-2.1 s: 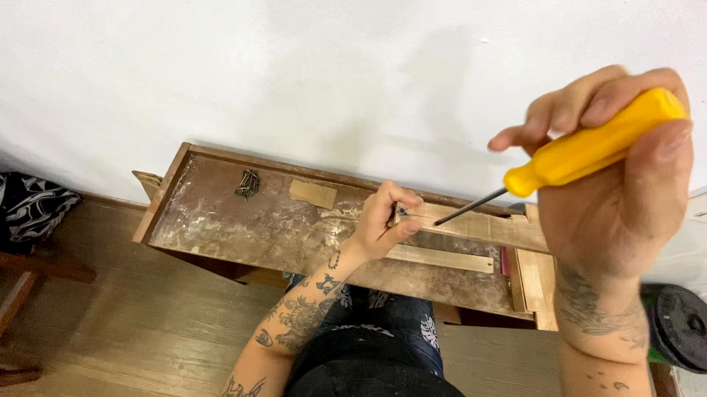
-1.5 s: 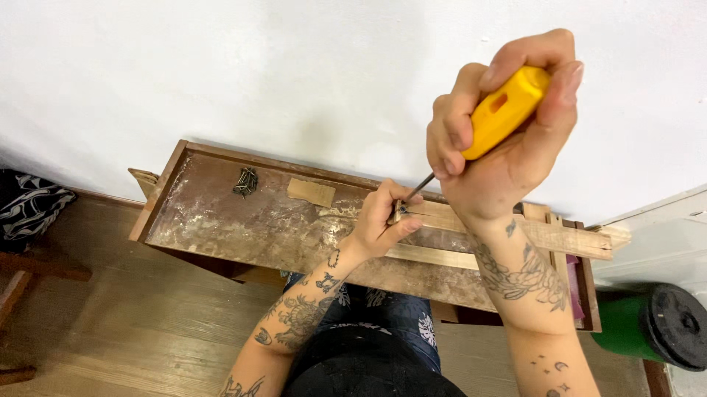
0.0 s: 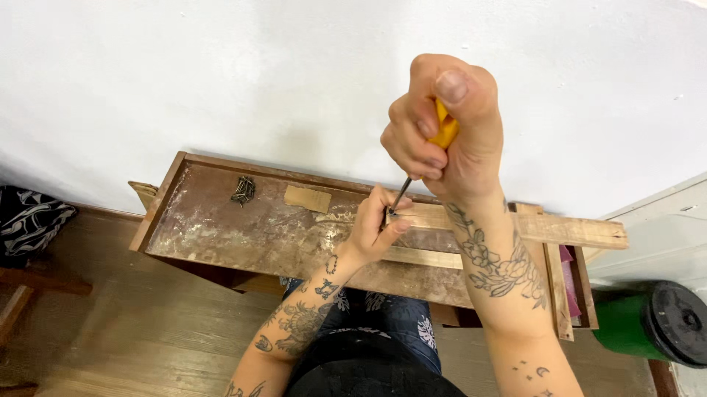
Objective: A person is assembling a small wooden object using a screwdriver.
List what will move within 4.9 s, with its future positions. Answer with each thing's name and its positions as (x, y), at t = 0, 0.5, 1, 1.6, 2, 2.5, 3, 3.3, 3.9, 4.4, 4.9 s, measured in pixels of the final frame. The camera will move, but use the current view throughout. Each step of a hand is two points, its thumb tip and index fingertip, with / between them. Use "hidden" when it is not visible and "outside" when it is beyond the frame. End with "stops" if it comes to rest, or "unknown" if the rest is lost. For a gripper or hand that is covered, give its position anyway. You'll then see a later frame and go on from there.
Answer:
yellow-handled screwdriver: (440, 135) (442, 146) (446, 130) (463, 144) (462, 147) (463, 148) (453, 154) (525, 183) (522, 200) stops
wooden slat frame: (517, 226) (524, 229) (515, 219) (507, 229) (440, 229) (505, 235) (426, 204) (443, 190) (449, 206) (452, 212) (451, 213)
left hand: (406, 223)/(403, 205) (408, 223)/(405, 212) (408, 215)/(403, 206) (403, 211)/(405, 203) (417, 230)/(408, 210) (426, 238)/(423, 214) (426, 215)/(411, 199) (436, 210)/(420, 192) (444, 223)/(425, 200) (434, 245)/(427, 199) (433, 236)/(426, 230)
right hand: (441, 73)/(435, 127) (434, 85)/(438, 138) (446, 67)/(444, 123) (485, 80)/(468, 133) (483, 83)/(467, 135) (482, 83)/(467, 138) (462, 91)/(457, 146) (523, 160)/(524, 173) (476, 214)/(426, 190) (474, 227)/(429, 195) (481, 218)/(425, 196)

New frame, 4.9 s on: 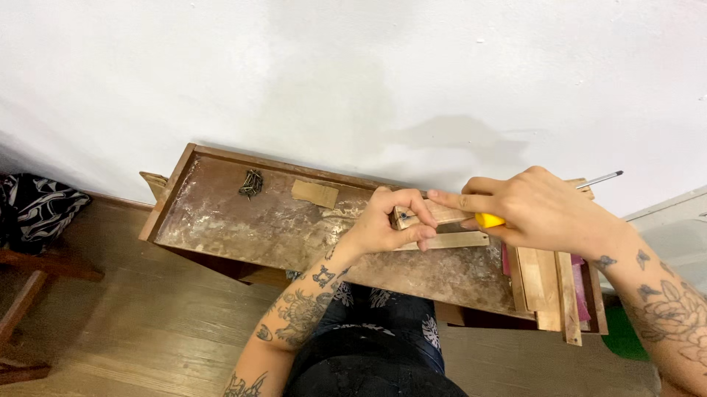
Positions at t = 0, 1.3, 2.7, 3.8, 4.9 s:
yellow-handled screwdriver: (536, 203) (544, 198) (562, 201) (481, 133) (493, 156)
wooden slat frame: (458, 211) (469, 203) (474, 196) (469, 201) (527, 189)
left hand: (439, 234)/(432, 228) (433, 220)/(428, 213) (428, 218)/(417, 189) (439, 219)/(420, 198) (429, 217)/(427, 205)
right hand: (489, 217)/(432, 193) (487, 215)/(434, 185) (474, 238)/(450, 182) (591, 73)/(484, 106) (525, 137)/(493, 168)

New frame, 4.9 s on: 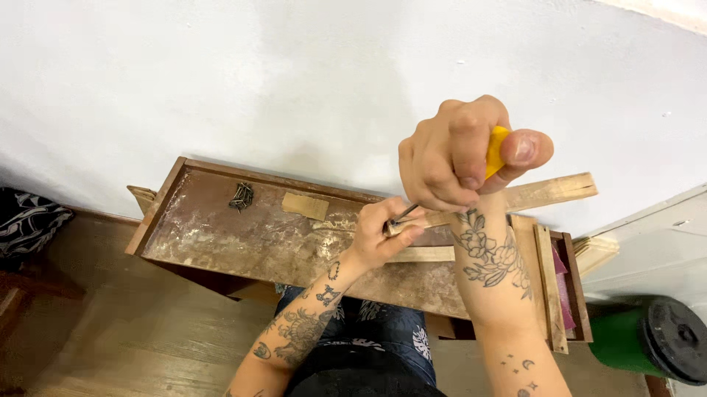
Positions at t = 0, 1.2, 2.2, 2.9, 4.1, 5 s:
yellow-handled screwdriver: (475, 168) (481, 179) (490, 169) (469, 166) (489, 200) (477, 191)
wooden slat frame: (510, 200) (453, 224) (462, 215) (449, 220) (439, 232) (503, 232)
left hand: (418, 227)/(417, 216) (422, 230)/(405, 228) (416, 230)/(399, 228) (416, 230)/(399, 230) (417, 237)/(400, 235) (427, 245)/(414, 228)
right hand: (503, 150)/(476, 179) (489, 171)/(499, 171) (519, 168)/(519, 155) (598, 122)/(499, 161) (557, 168)/(522, 209) (518, 174)/(490, 214)

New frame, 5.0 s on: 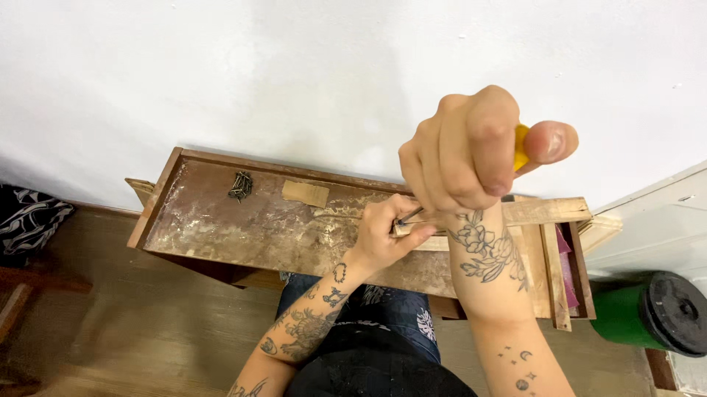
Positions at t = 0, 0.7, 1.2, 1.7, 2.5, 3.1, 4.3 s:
yellow-handled screwdriver: (486, 171) (484, 177) (479, 175) (575, 243) (477, 248) (466, 244) (472, 262)
wooden slat frame: (508, 214) (508, 214) (503, 211) (472, 219) (331, 185) (339, 188) (365, 209)
left hand: (431, 229)/(417, 213) (433, 238)/(418, 212) (426, 239)/(407, 217) (439, 212)/(422, 195) (492, 251)/(461, 184) (472, 251)/(464, 189) (490, 250)/(483, 214)
right hand: (532, 151)/(500, 195) (541, 153)/(507, 194) (527, 151)/(497, 195) (503, 286)/(499, 240) (453, 232)/(463, 197) (450, 234)/(454, 226) (456, 250)/(460, 257)

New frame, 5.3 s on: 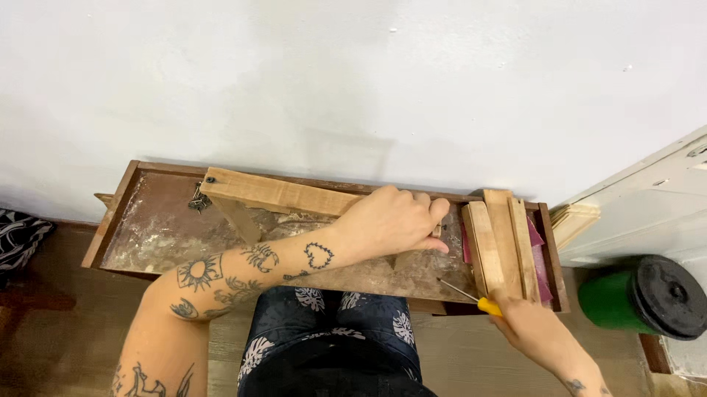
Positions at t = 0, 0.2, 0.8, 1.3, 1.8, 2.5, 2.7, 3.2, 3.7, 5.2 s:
yellow-handled screwdriver: (486, 304) (518, 281) (526, 259) (524, 253) (517, 247) (515, 247) (513, 246) (516, 248) (519, 253) (521, 262)
wooden slat frame: (315, 201) (315, 195) (314, 192) (309, 194) (310, 198) (306, 197) (303, 207) (309, 214) (318, 206) (314, 209)
left hand: (447, 253)/(423, 214) (444, 254)/(420, 217) (440, 254)/(417, 214) (440, 252)/(415, 215) (438, 254)/(423, 208) (433, 242)/(435, 204) (442, 246)/(413, 209) (437, 252)/(420, 217) (448, 250)/(419, 218) (439, 257)/(421, 226)
right hand: (493, 321)/(499, 302) (522, 304)/(522, 284) (551, 264)/(514, 248) (551, 251)/(503, 242) (529, 239)/(499, 237) (521, 245)/(495, 236) (520, 244)/(493, 235) (522, 249)/(497, 238) (536, 256)/(502, 244) (539, 268)/(505, 253)

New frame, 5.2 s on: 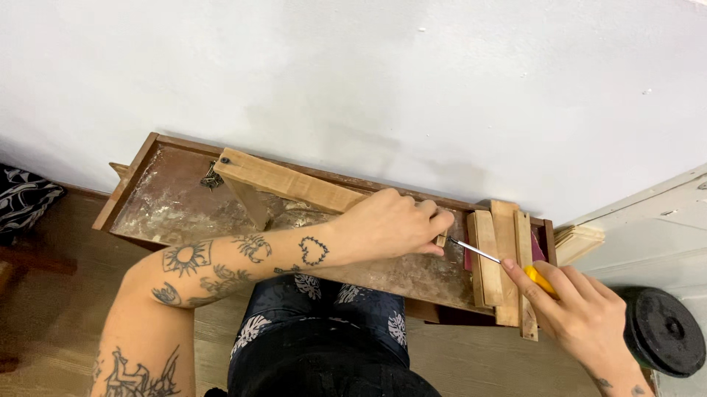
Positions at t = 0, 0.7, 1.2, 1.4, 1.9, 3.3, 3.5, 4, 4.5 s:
yellow-handled screwdriver: (523, 270) (475, 245) (459, 243) (468, 245) (477, 249) (470, 272) (470, 273) (470, 268) (468, 264)
wooden slat frame: (325, 195) (283, 181) (269, 176) (277, 178) (283, 180) (278, 187) (274, 186) (278, 174) (279, 176)
left hand: (442, 256)/(428, 223) (401, 240)/(378, 203) (383, 240)/(366, 202) (393, 239)/(374, 204) (399, 240)/(383, 204) (389, 269)/(370, 229) (387, 271)/(373, 222) (392, 255)/(375, 213) (392, 252)/(372, 210)
right hand: (539, 278)/(508, 259) (491, 249)/(459, 235) (474, 248)/(442, 235) (486, 249)/(451, 236) (488, 253)/(460, 240) (483, 272)/(452, 262) (483, 275)/(451, 264) (487, 270)/(454, 259) (481, 268)/(453, 253)

